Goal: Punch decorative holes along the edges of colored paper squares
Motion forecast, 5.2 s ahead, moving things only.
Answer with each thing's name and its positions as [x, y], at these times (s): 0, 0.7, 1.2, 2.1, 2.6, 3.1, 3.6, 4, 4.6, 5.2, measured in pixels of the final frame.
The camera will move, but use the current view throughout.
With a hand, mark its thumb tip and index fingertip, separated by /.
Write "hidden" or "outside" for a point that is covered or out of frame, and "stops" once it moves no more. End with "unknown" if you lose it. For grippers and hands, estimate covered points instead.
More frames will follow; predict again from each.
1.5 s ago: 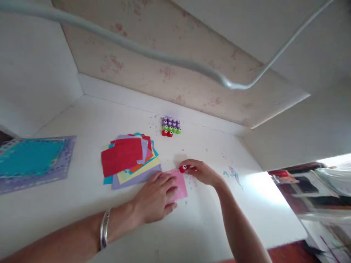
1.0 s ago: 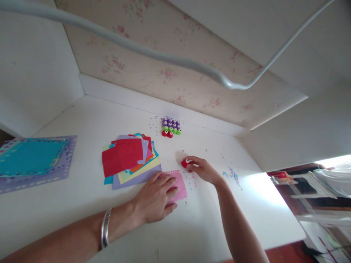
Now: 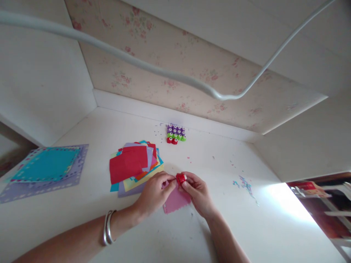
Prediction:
pink paper square: [176, 198] [175, 198] [176, 196] [185, 196] [181, 193] [177, 194] stops
red craft punch: [181, 178] [179, 179] [187, 176] [225, 171] stops
red craft punch: [174, 141] [174, 141] [174, 141] [174, 141] [174, 141] [177, 146] [192, 173] [190, 173] [190, 176] [189, 177]
left hand: [176, 180]/[178, 184] [173, 180]/[174, 186] [174, 178]/[174, 184] [185, 182]/[184, 184] [172, 201]/[179, 197] [171, 199]/[174, 185] [175, 191]/[178, 175] unknown
right hand: [184, 183]/[181, 176] [182, 182]/[180, 174] [191, 177]/[187, 172] [232, 168]/[226, 163] [222, 168]/[219, 159] [178, 146]/[174, 144] [197, 175]/[197, 171] [196, 175]/[195, 171] [193, 179]/[192, 173] [192, 180]/[191, 173]

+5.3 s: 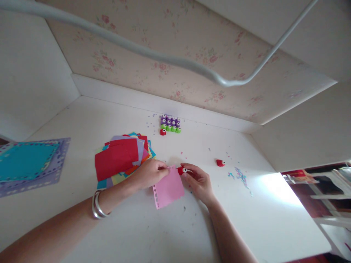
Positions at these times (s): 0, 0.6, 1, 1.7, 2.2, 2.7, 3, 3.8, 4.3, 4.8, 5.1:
red craft punch: [182, 170] [181, 170] [181, 171] [181, 171] [181, 171] [181, 171] [181, 171] [180, 174] [176, 178] stops
left hand: [171, 169]/[164, 177] [170, 168]/[164, 177] [170, 168]/[165, 177] [170, 169]/[164, 178] [170, 169]/[163, 178] [170, 168]/[161, 175] [169, 167]/[163, 176] [170, 169]/[165, 178] [168, 186]/[174, 177] [169, 203]/[172, 191] [170, 204]/[171, 192]
right hand: [184, 175]/[183, 167] [182, 174]/[182, 168] [183, 173]/[182, 167] [182, 174]/[183, 168] [182, 175]/[183, 170] [183, 175]/[183, 170] [183, 174]/[183, 170] [182, 178]/[181, 172] [181, 178]/[177, 173] [177, 176]/[173, 175] [176, 176]/[174, 174]

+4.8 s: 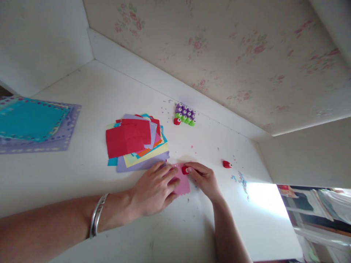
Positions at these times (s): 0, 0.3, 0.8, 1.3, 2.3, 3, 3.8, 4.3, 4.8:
pink paper square: [180, 183] [180, 182] [180, 182] [181, 182] [182, 185] [180, 181] [180, 176] stops
red craft punch: [185, 169] [184, 169] [183, 168] [183, 169] [187, 172] [200, 173] [248, 167] [236, 167] [236, 167]
right hand: [189, 169]/[184, 167] [187, 169]/[184, 166] [187, 168]/[183, 166] [185, 168]/[182, 167] [187, 168]/[184, 172] [197, 173]/[194, 169] [249, 170]/[244, 162] [240, 167]/[238, 159] [215, 142]/[207, 136]

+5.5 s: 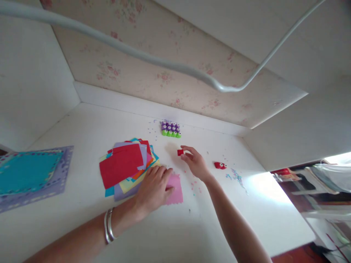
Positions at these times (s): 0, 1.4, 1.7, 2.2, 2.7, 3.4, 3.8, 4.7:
red craft punch: [180, 153] [183, 175] [182, 175] [183, 175] [181, 177] [178, 180] stops
left hand: [172, 186]/[174, 171] [169, 172]/[168, 169] [169, 172]/[168, 169] [169, 172]/[168, 169] [168, 172]/[167, 168] [171, 179]/[173, 172] [174, 199]/[174, 189] [173, 203]/[174, 195]
right hand: [182, 155]/[182, 149] [183, 179]/[183, 171] [182, 180]/[181, 172] [183, 180]/[183, 172] [181, 182]/[181, 175] [180, 185]/[177, 178] [180, 178]/[177, 181] [177, 178]/[176, 182]

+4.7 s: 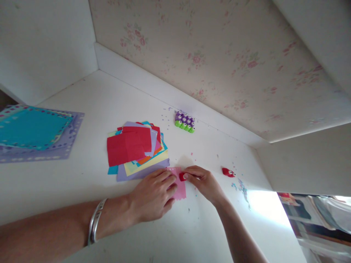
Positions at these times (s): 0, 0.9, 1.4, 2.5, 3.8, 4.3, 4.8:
red craft punch: [183, 176] [182, 176] [183, 176] [183, 177] [183, 177] [190, 175] [198, 177]
right hand: [185, 175]/[183, 178] [185, 175]/[184, 177] [186, 173]/[183, 178] [184, 177]/[185, 178] [185, 177]/[187, 177] [196, 177]/[191, 175] [205, 179]/[199, 178]

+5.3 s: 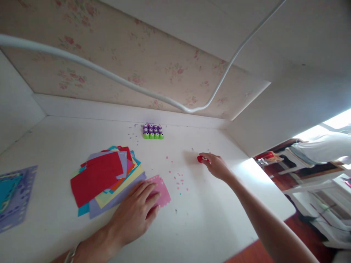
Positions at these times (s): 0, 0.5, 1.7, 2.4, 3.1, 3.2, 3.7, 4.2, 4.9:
pink paper square: [161, 191] [160, 190] [154, 187] [172, 199] [173, 175] [174, 169] [177, 160] [180, 160] [172, 167]
green craft punch: [161, 137] [161, 137] [161, 137] [161, 137] [161, 137] [161, 137] [161, 137] [164, 141] [153, 168]
left hand: [158, 204]/[162, 195] [157, 202]/[162, 198] [149, 194]/[156, 198] [159, 194]/[169, 195] [153, 139]/[155, 139] [150, 138]/[152, 137] [161, 136]/[164, 137] [165, 140]/[167, 140] [154, 172]/[154, 166]
right hand: [205, 159]/[199, 155] [188, 161]/[180, 167] [159, 187]/[155, 212] [177, 183]/[168, 175] [185, 168]/[183, 168] [185, 165]/[184, 166] [186, 163]/[184, 162] [185, 162]/[182, 158] [176, 169]/[174, 164]

